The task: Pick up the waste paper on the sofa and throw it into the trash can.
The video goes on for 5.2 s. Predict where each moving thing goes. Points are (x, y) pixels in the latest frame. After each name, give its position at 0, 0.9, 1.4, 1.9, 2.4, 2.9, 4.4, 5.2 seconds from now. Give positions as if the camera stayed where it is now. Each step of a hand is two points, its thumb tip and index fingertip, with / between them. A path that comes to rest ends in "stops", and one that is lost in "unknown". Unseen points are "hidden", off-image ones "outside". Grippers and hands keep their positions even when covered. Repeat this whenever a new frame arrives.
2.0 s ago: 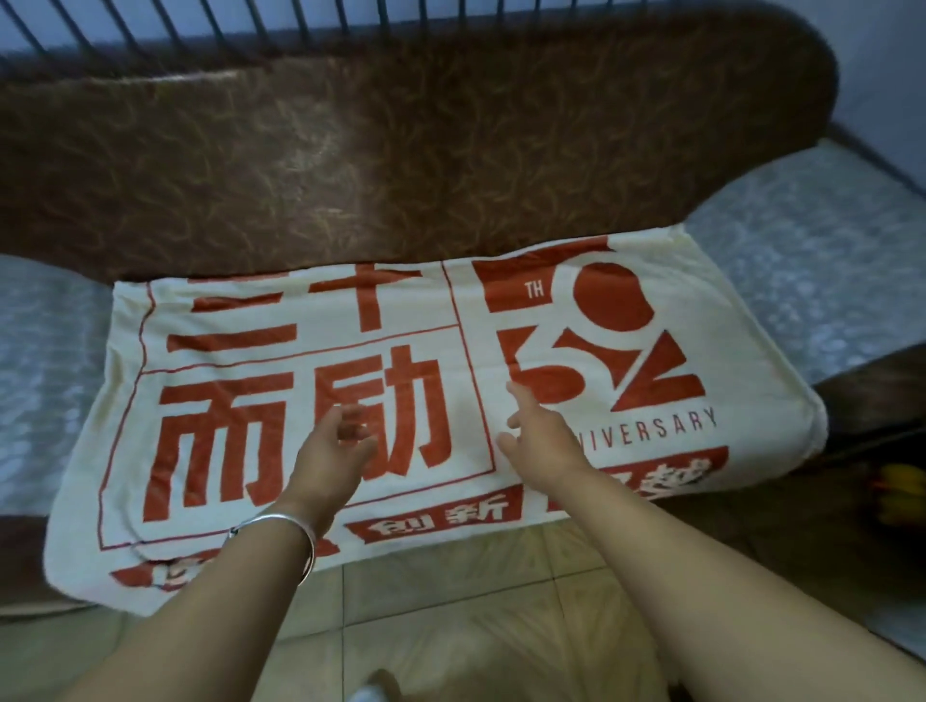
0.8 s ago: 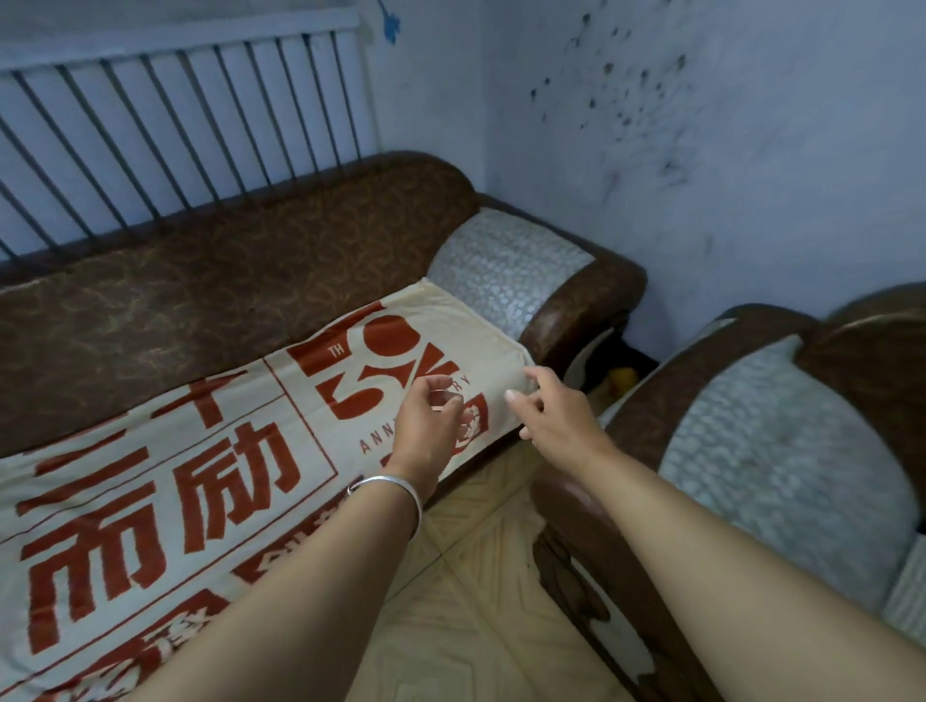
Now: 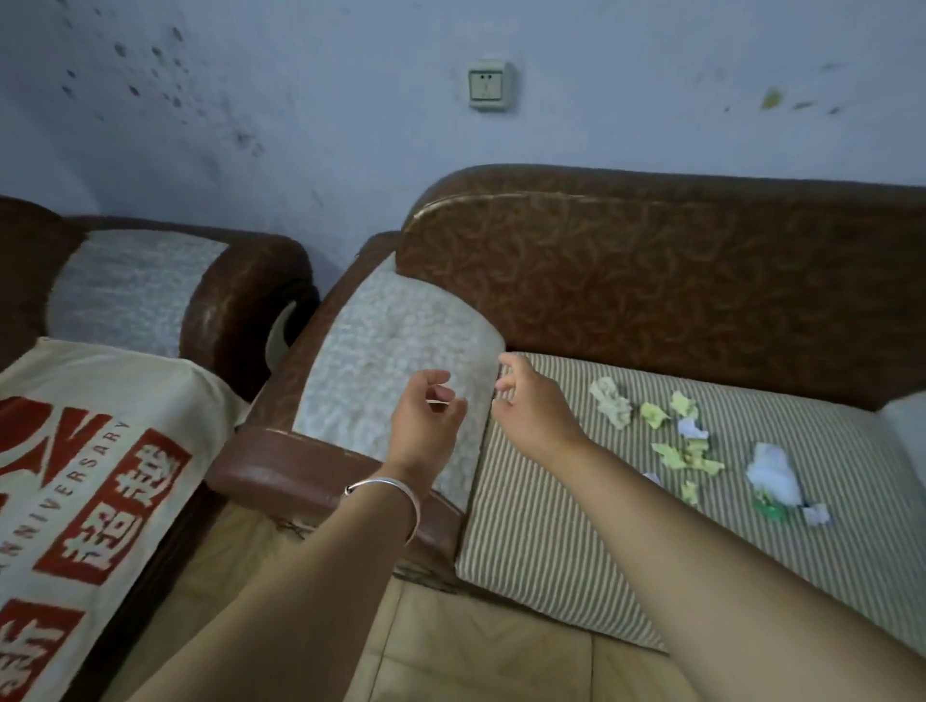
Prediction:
crumpled white tissue: hidden (601, 465) (601, 465) (609, 464) (581, 423) (631, 420) (614, 432) (615, 431)
crumpled beige tissue: (611, 401) (611, 401) (611, 401) (611, 401) (611, 401) (615, 399) (584, 390) (598, 396)
crumpled yellow paper: (654, 414) (654, 414) (654, 414) (654, 414) (654, 414) (654, 414) (609, 406) (617, 408)
tiny white paper scrap: (651, 478) (651, 478) (651, 478) (652, 468) (653, 458) (655, 449) (675, 461) (664, 447)
left hand: (459, 395)/(452, 375) (608, 449)/(588, 411) (612, 481)/(591, 430) (609, 466)/(597, 458) (578, 428)/(574, 395) (634, 417)/(628, 416) (616, 408)/(597, 402) (620, 414)/(611, 404)
right hand: (494, 393)/(500, 349) (649, 451)/(659, 432) (638, 486)/(658, 459) (647, 472)/(641, 470) (662, 451)/(685, 440) (662, 451)/(662, 454) (683, 464)/(686, 468) (670, 452)/(672, 454)

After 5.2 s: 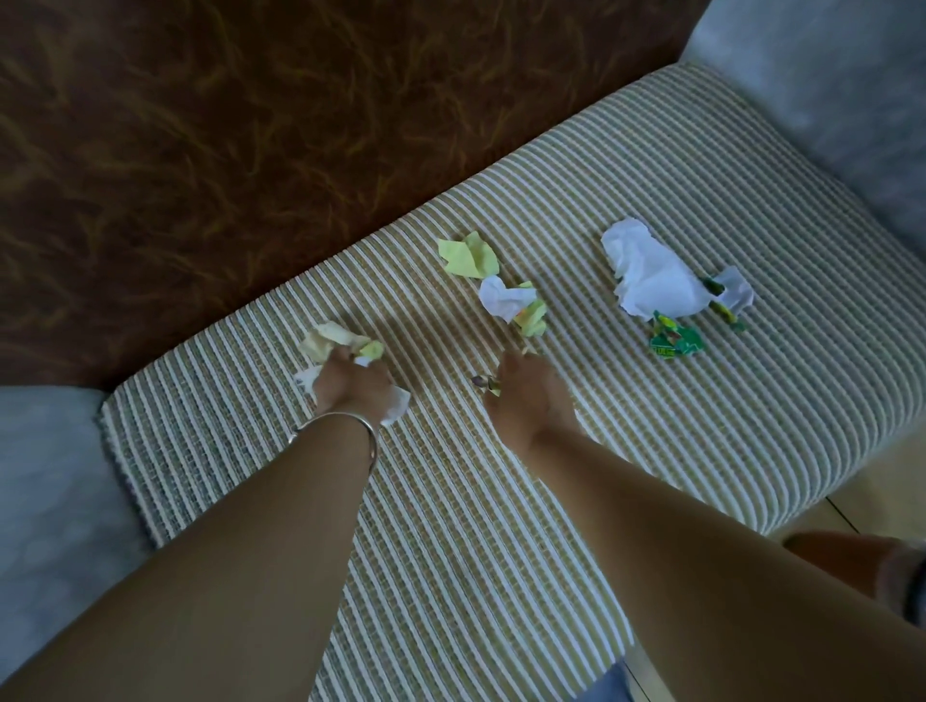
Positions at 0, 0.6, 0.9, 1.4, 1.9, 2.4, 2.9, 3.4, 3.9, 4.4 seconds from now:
crumpled white tissue: (394, 405) (645, 484) (922, 613) outside outside hidden hidden hidden hidden hidden
crumpled beige tissue: (327, 347) (609, 379) (889, 491) outside outside hidden hidden hidden hidden hidden
crumpled yellow paper: (369, 352) (601, 401) hidden hidden hidden hidden hidden hidden hidden hidden
tiny white paper scrap: (485, 384) (662, 402) hidden hidden hidden hidden hidden hidden hidden hidden
large white tissue: (653, 274) (653, 274) (653, 274) (653, 274) (653, 274) (653, 274) (653, 274) (653, 274) (653, 274) (619, 279)
left hand: (379, 366)/(355, 352) (663, 369)/(623, 393) outside/(900, 507) outside outside outside (822, 386)/(796, 348) (715, 346)/(685, 296) (636, 296)/(629, 275) (550, 294)/(509, 287)
right hand: (498, 377)/(502, 370) (673, 386)/(673, 385) outside outside outside outside (872, 394)/(870, 352) (704, 323)/(724, 252) (716, 234)/(705, 231) (616, 275)/(616, 273)

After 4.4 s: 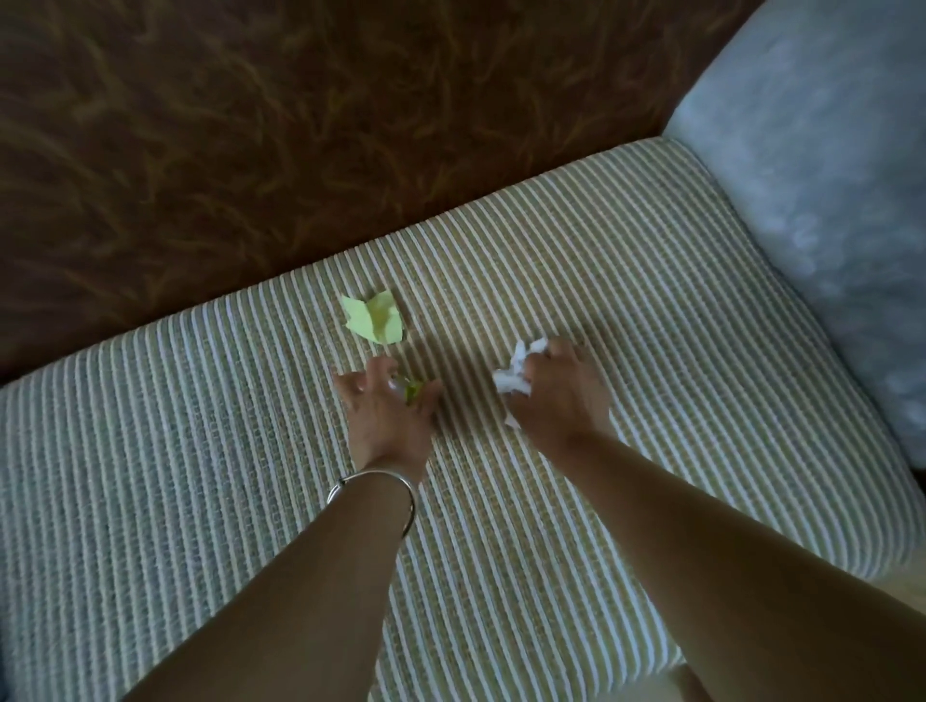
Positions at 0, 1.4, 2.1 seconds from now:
folded yellow-green paper: (373, 317) (465, 371) (873, 697)
large white tissue: (519, 372) (489, 433) outside
green wrapper: hidden (462, 428) outside
white paper scrap with green wrapper: hidden (517, 452) outside
left hand: (437, 378)/(399, 360) (465, 365)/(452, 384) (888, 679)/outside
right hand: (511, 371)/(521, 364) (470, 385)/(479, 384) (893, 695)/outside

